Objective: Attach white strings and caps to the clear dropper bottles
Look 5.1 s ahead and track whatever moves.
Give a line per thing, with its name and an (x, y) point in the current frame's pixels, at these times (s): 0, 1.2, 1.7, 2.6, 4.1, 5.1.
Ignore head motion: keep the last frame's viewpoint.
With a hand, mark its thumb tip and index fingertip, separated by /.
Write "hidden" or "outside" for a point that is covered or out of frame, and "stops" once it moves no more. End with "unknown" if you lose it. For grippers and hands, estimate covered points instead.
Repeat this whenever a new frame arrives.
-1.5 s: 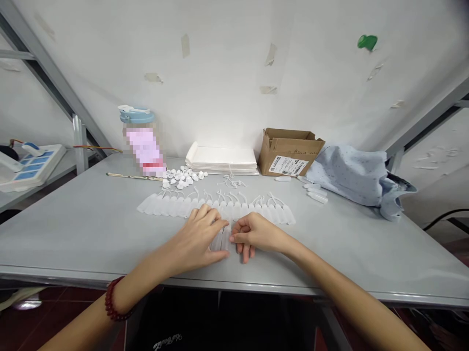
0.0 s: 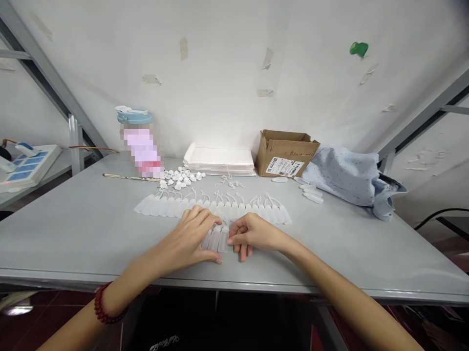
clear dropper bottle: (279, 179) (279, 179) (280, 179) (284, 176) (259, 184) (254, 192)
white cap with string: hidden hidden hidden (231, 173) (250, 182) (254, 185)
left hand: (224, 262)/(221, 228) (228, 183)/(230, 185) (225, 181)/(226, 185) (232, 173)/(231, 175) (248, 185)/(255, 183) (247, 189)/(258, 185)
right hand: (221, 246)/(232, 246) (300, 187)/(295, 185) (286, 186)/(278, 179) (280, 185)/(272, 176) (258, 195)/(249, 178) (252, 194)/(251, 184)

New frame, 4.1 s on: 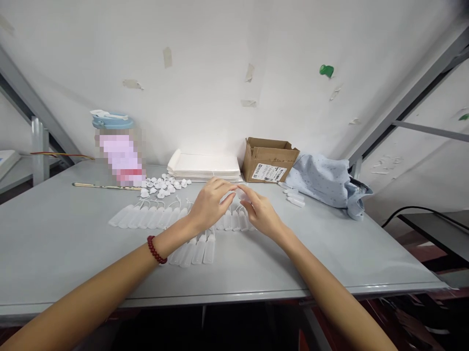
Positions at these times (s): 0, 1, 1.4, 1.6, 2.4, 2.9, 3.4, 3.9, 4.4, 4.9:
clear dropper bottle: (240, 192) (239, 201) (237, 200) (237, 201) (235, 204) (230, 216) (222, 245) stops
white cap with string: (235, 188) (239, 191) (239, 191) (239, 190) (238, 193) (233, 203) (225, 233) (222, 233) stops
left hand: (234, 192)/(240, 190) (232, 196)/(243, 192) (242, 207)/(248, 189) (242, 213)/(248, 190) (238, 214)/(241, 193) (233, 227)/(234, 207) (225, 258)/(223, 238) (222, 260)/(219, 240) stops
right hand: (244, 201)/(235, 184) (237, 200)/(236, 190) (239, 202)/(232, 194) (239, 201)/(232, 190) (242, 195)/(232, 197) (233, 205)/(228, 210) (228, 239)/(233, 248) (226, 245)/(229, 250) stops

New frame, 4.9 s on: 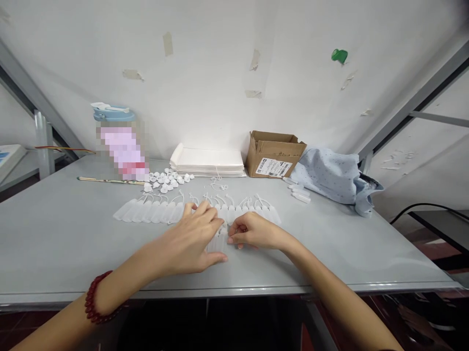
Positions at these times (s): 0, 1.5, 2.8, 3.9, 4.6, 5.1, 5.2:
clear dropper bottle: (302, 193) (296, 190) (240, 190) (238, 198) (235, 208) (238, 213) (239, 215)
white cap with string: hidden (215, 175) (231, 188) (239, 191) (238, 195) (240, 196) (241, 198)
left hand: (227, 258)/(220, 237) (210, 178)/(211, 182) (237, 189)/(235, 188) (238, 208)/(241, 193) (239, 218)/(241, 197) (241, 223)/(245, 200) (241, 225)/(245, 202)
right hand: (229, 242)/(233, 246) (302, 199)/(296, 194) (239, 194)/(237, 181) (235, 199)/(239, 195) (240, 195)/(238, 197) (244, 197)/(244, 199) (244, 200)/(244, 200)

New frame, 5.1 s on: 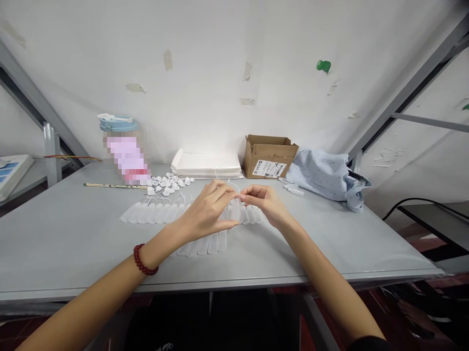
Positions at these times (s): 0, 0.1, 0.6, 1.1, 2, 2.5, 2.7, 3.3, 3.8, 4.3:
clear dropper bottle: (235, 210) (235, 212) (238, 215) (240, 223) (233, 238) (231, 237) (231, 237) (230, 237) (230, 236) hidden
white cap with string: (237, 196) (238, 197) (240, 200) (241, 209) (234, 225) (232, 225) (232, 225) (231, 226) (231, 228) hidden
left hand: (239, 220)/(241, 199) (239, 222)/(242, 201) (241, 224)/(241, 203) (243, 235)/(241, 213) (237, 253)/(235, 231) (237, 253)/(233, 232) (236, 253)/(233, 233) (235, 253)/(230, 233) (232, 249)/(228, 225) (204, 187)/(206, 188)
right hand: (241, 197)/(241, 198) (240, 199)/(241, 199) (243, 200)/(244, 200) (244, 211)/(244, 211) (242, 225)/(236, 215) (240, 225)/(239, 218) (241, 224)/(239, 218) (239, 225)/(237, 219) (241, 226)/(239, 221) (269, 189)/(271, 189)

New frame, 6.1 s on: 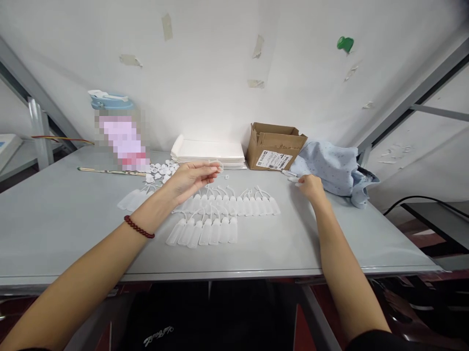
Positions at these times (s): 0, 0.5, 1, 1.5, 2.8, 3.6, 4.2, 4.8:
clear dropper bottle: (298, 183) (254, 179) (238, 188) (238, 190) (248, 205) (244, 228) (242, 231) (241, 231)
white cap with string: (220, 168) (230, 175) (235, 184) (236, 184) (250, 192) (246, 215) hidden hidden
left hand: (218, 169)/(219, 165) (229, 176)/(227, 172) (238, 184)/(237, 185) (238, 184)/(238, 184) (246, 214)/(252, 197) (245, 239)/(245, 224) (244, 241)/(242, 225) (243, 240)/(238, 225)
right hand: (304, 188)/(297, 183) (254, 183)/(255, 172) (238, 195)/(241, 177) (236, 197)/(237, 179) (249, 200)/(248, 196) (249, 220)/(249, 225) (249, 224)/(252, 230) (248, 222)/(252, 230)

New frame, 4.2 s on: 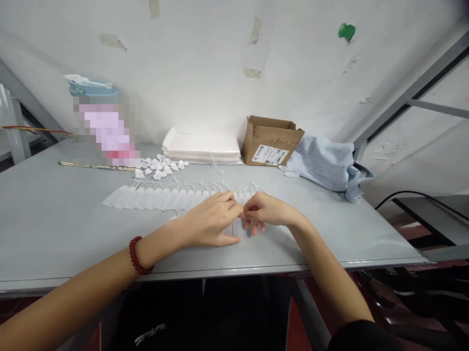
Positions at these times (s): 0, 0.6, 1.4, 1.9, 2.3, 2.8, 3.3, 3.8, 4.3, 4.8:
clear dropper bottle: (292, 175) (292, 175) (292, 175) (292, 175) (293, 173) (295, 174) (290, 167) (229, 181) (223, 185) (231, 185)
white cap with string: hidden hidden hidden hidden hidden (225, 168) (228, 158) (226, 177) (226, 181) (229, 181)
left hand: (239, 238)/(238, 221) (238, 237)/(233, 222) (214, 175)/(212, 179) (205, 166)/(210, 167) (219, 171)/(224, 172) (217, 168)/(221, 174) (227, 158)/(229, 162) (226, 176)/(228, 175) (226, 179)/(229, 181) (230, 181)/(233, 183)
right hand: (244, 220)/(248, 226) (243, 219)/(247, 226) (256, 210)/(260, 215) (290, 176)/(284, 166) (293, 180)/(287, 170) (298, 182)/(290, 176) (281, 172)/(276, 163) (238, 186)/(234, 178) (235, 190)/(230, 178) (232, 191)/(230, 181)

